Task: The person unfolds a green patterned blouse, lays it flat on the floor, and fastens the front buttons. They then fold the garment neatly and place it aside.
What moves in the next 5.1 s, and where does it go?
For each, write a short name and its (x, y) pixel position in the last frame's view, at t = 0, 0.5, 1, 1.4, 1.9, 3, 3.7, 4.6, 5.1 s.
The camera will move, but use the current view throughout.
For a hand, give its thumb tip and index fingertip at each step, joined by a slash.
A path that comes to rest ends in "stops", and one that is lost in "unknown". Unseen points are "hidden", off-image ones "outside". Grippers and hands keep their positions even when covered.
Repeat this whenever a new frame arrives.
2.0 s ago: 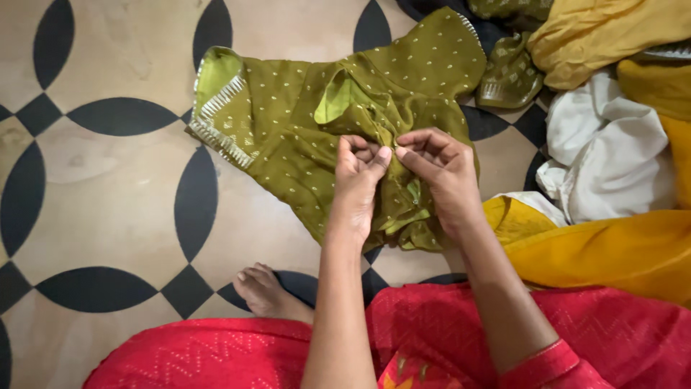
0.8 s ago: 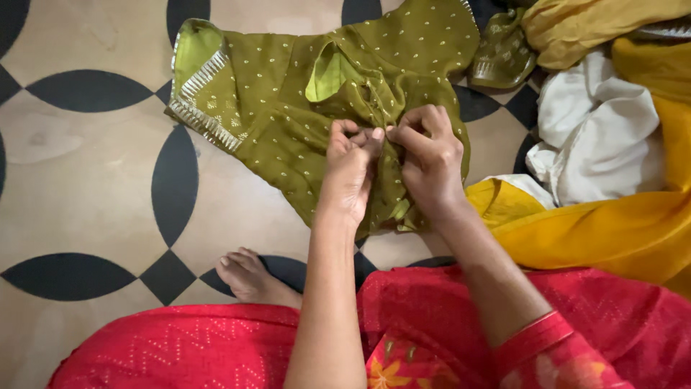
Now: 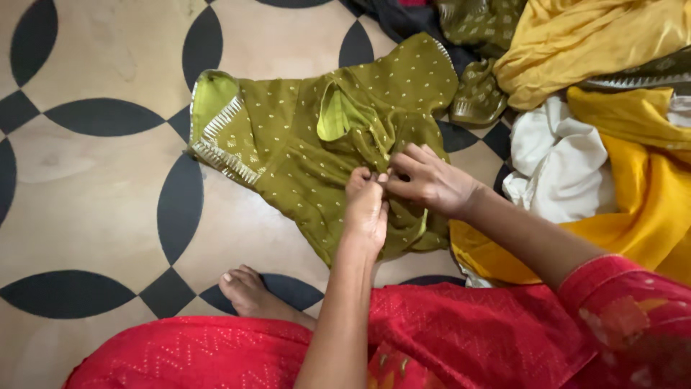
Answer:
left hand: (387, 174)/(378, 172) (406, 182)/(408, 197) (404, 165)/(403, 180) (401, 176)/(396, 193) (397, 187)/(395, 184) (397, 160)/(394, 174) (395, 159)/(394, 171) (388, 156)/(381, 171) (394, 157)/(391, 172)
right hand: (401, 193)/(385, 180) (434, 185)/(418, 175) (437, 161)/(430, 143) (441, 186)/(436, 179) (404, 157)/(412, 141) (410, 159)/(403, 149) (411, 158)/(406, 145) (416, 161)/(405, 151) (407, 157)/(407, 146)

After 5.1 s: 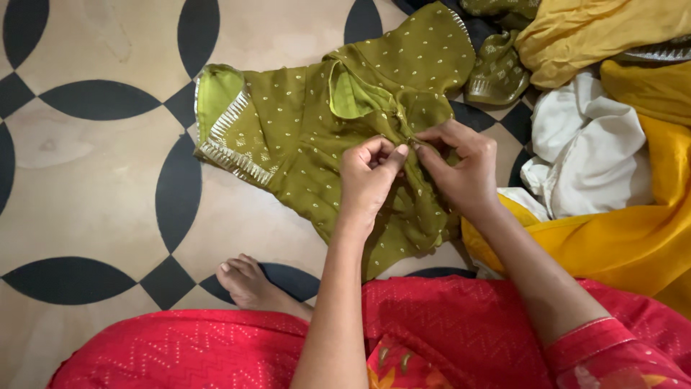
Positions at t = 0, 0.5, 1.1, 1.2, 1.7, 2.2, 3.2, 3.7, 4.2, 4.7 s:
olive green patterned blouse: (343, 134) (344, 134) (344, 134) (345, 135) (347, 142) (345, 140) (368, 145) (417, 151) hidden (323, 161)
left hand: (405, 146)/(401, 163) (407, 148)/(398, 164) (406, 154)/(393, 168) (407, 156)/(394, 169) (407, 165)/(397, 174) (410, 167)/(400, 172) (343, 230)/(334, 208) outside unknown
right hand: (420, 146)/(420, 134) (421, 151)/(417, 139) (428, 164)/(408, 146) (429, 168)/(410, 150) (433, 184)/(417, 170) (428, 179)/(418, 170) (476, 214)/(482, 202) outside unknown

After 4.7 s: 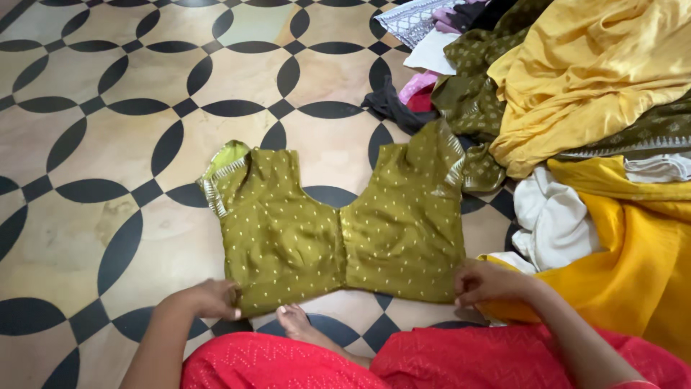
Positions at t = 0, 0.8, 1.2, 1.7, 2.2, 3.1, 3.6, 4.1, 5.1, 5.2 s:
olive green patterned blouse: (341, 238) (341, 246) (324, 241) (282, 227) (274, 234) (366, 221) (373, 224) (368, 230) (361, 221) (361, 221)
left hand: (236, 317)/(239, 289) (460, 315)/(450, 270) (431, 299)/(445, 281) (303, 289)/(304, 279) (253, 291)/(229, 293) (308, 210)/(282, 215) (296, 202)/(295, 206) (288, 218)/(258, 210) (389, 280)/(385, 231) (415, 290)/(414, 228)
right hand: (457, 291)/(460, 287) (456, 214)/(463, 213) (444, 187)/(438, 184) (267, 176)/(267, 151) (328, 254)/(360, 223) (422, 263)/(424, 229) (440, 268)/(445, 239) (440, 267)/(437, 238) (445, 275)/(437, 253) (443, 262)/(439, 239)

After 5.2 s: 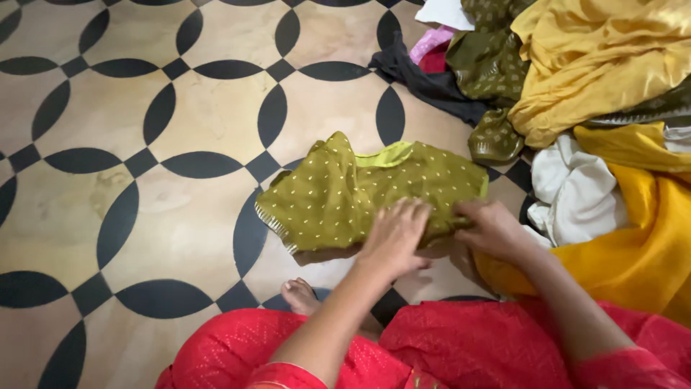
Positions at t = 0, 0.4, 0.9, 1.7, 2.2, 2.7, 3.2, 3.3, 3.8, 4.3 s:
olive green patterned blouse: (373, 192) (425, 197) outside (371, 233) (368, 236) (371, 205) (373, 206) (373, 206) (371, 197) (373, 195)
left hand: (431, 263)/(430, 199) (424, 161)/(424, 120) outside (359, 322)/(354, 299) (356, 258)/(344, 223) (355, 257)/(350, 225) (355, 255)/(349, 226) (355, 255)/(349, 226) (353, 256)/(348, 231) (336, 180)/(316, 178)
right hand: (458, 234)/(454, 210) (485, 193)/(476, 171) unknown

